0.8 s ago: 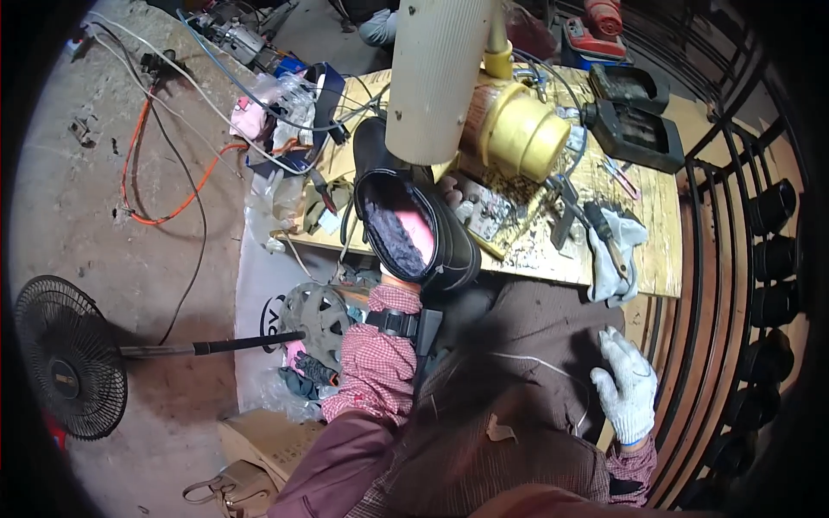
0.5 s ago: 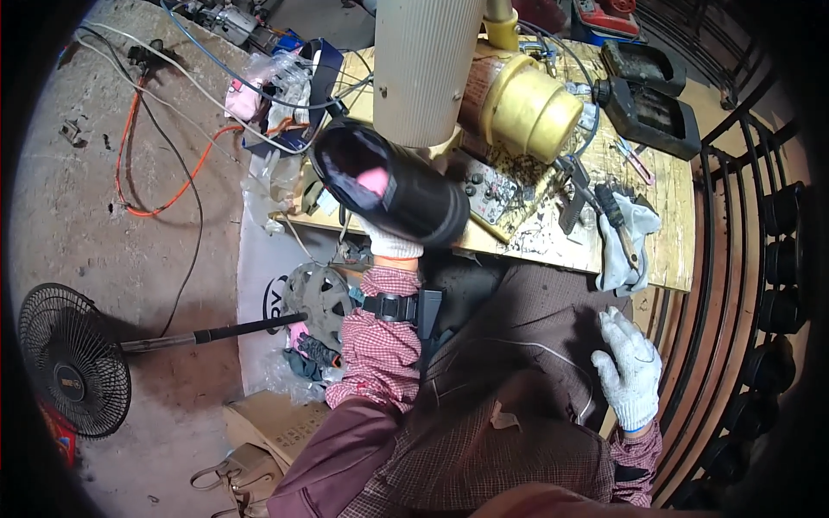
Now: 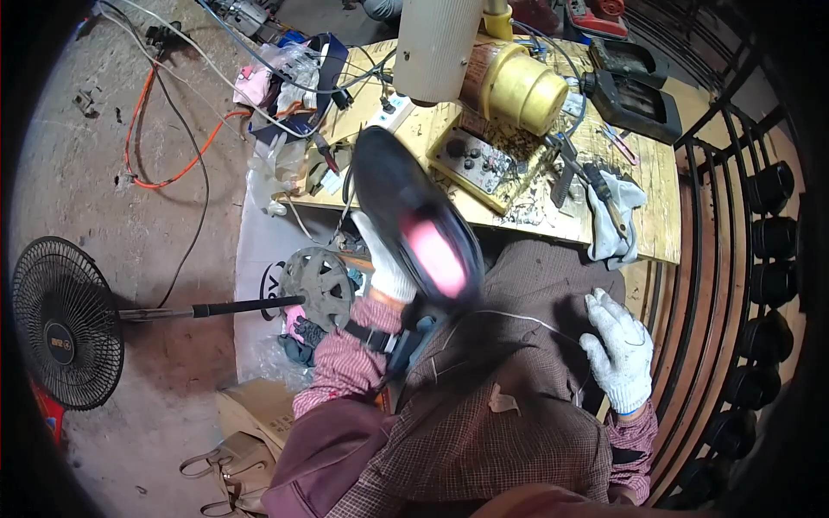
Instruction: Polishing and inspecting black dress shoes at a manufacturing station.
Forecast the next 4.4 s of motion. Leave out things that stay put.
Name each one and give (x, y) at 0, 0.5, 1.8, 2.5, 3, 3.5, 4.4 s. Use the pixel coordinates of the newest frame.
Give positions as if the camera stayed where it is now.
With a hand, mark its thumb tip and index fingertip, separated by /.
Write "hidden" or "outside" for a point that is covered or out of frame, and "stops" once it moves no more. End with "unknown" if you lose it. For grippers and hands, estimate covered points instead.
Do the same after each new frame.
black leather shoe: (414, 218) (477, 265) hidden hidden hidden hidden hidden
black leather shoe: hidden hidden hidden (480, 266) (421, 146) (388, 136) (417, 164)
left hand: (349, 214)/(408, 189) (407, 251)/(477, 244) (531, 237)/(553, 233) (396, 232)/(457, 214) (345, 141)/(379, 125) (324, 124)/(356, 111) (398, 162)/(351, 150)
right hand: (585, 337)/(592, 300) (577, 380)/(591, 343) unknown

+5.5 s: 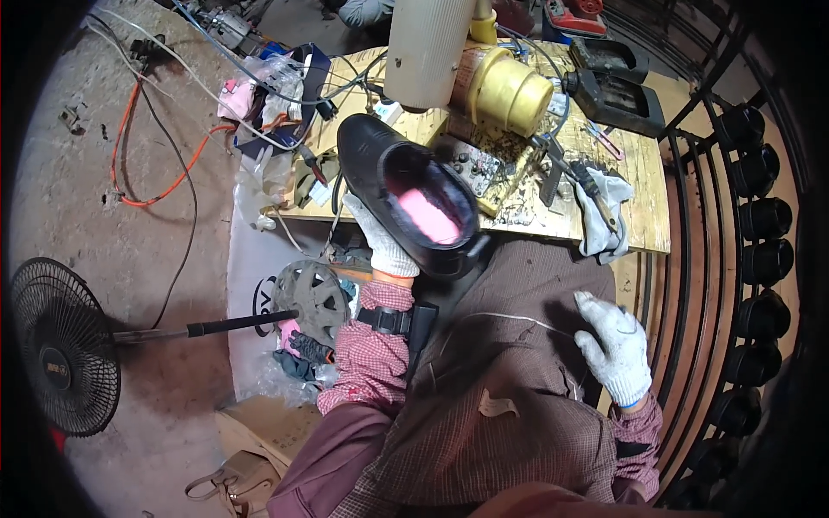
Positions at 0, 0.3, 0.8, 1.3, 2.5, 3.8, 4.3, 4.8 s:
black leather shoe: (408, 194) (396, 183) (643, 296) hidden hidden hidden hidden hidden
black leather shoe: hidden hidden hidden hidden (415, 171) (398, 211) (371, 117) (400, 156)
left hand: (349, 199)/(389, 167) (324, 198)/(356, 163) (525, 239)/(563, 211) (532, 221)/(566, 214) (352, 158)/(394, 141) (365, 195)/(407, 169) (349, 97)/(311, 127) (375, 155)/(358, 158)
right hand: (582, 338)/(582, 301) (568, 345)/(569, 300) (598, 422)/(626, 399) unknown

